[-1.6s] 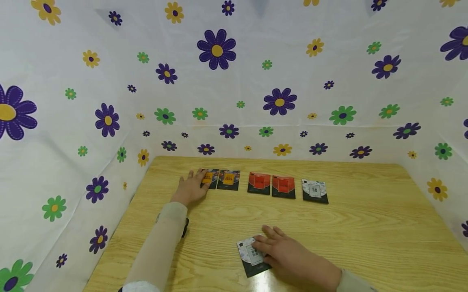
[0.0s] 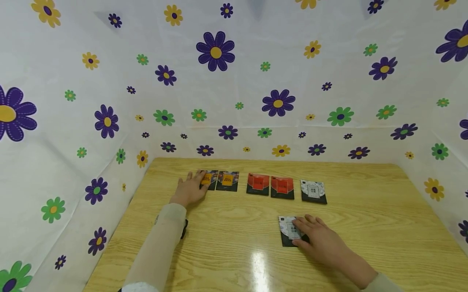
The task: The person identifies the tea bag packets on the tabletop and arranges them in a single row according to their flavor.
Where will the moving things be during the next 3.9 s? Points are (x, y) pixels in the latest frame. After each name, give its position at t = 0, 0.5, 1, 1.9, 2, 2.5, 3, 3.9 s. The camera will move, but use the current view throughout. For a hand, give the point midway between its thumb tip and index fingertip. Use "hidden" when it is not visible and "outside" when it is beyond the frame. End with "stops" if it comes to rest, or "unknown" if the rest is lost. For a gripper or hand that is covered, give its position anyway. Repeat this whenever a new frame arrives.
white and black tea bag packet: (293, 231) (305, 227) (317, 226) (339, 219) (342, 219) (350, 216) (348, 204) (343, 195)
right hand: (292, 229) (302, 226) (313, 225) (336, 218) (338, 216) (346, 213) (346, 201) (343, 193)

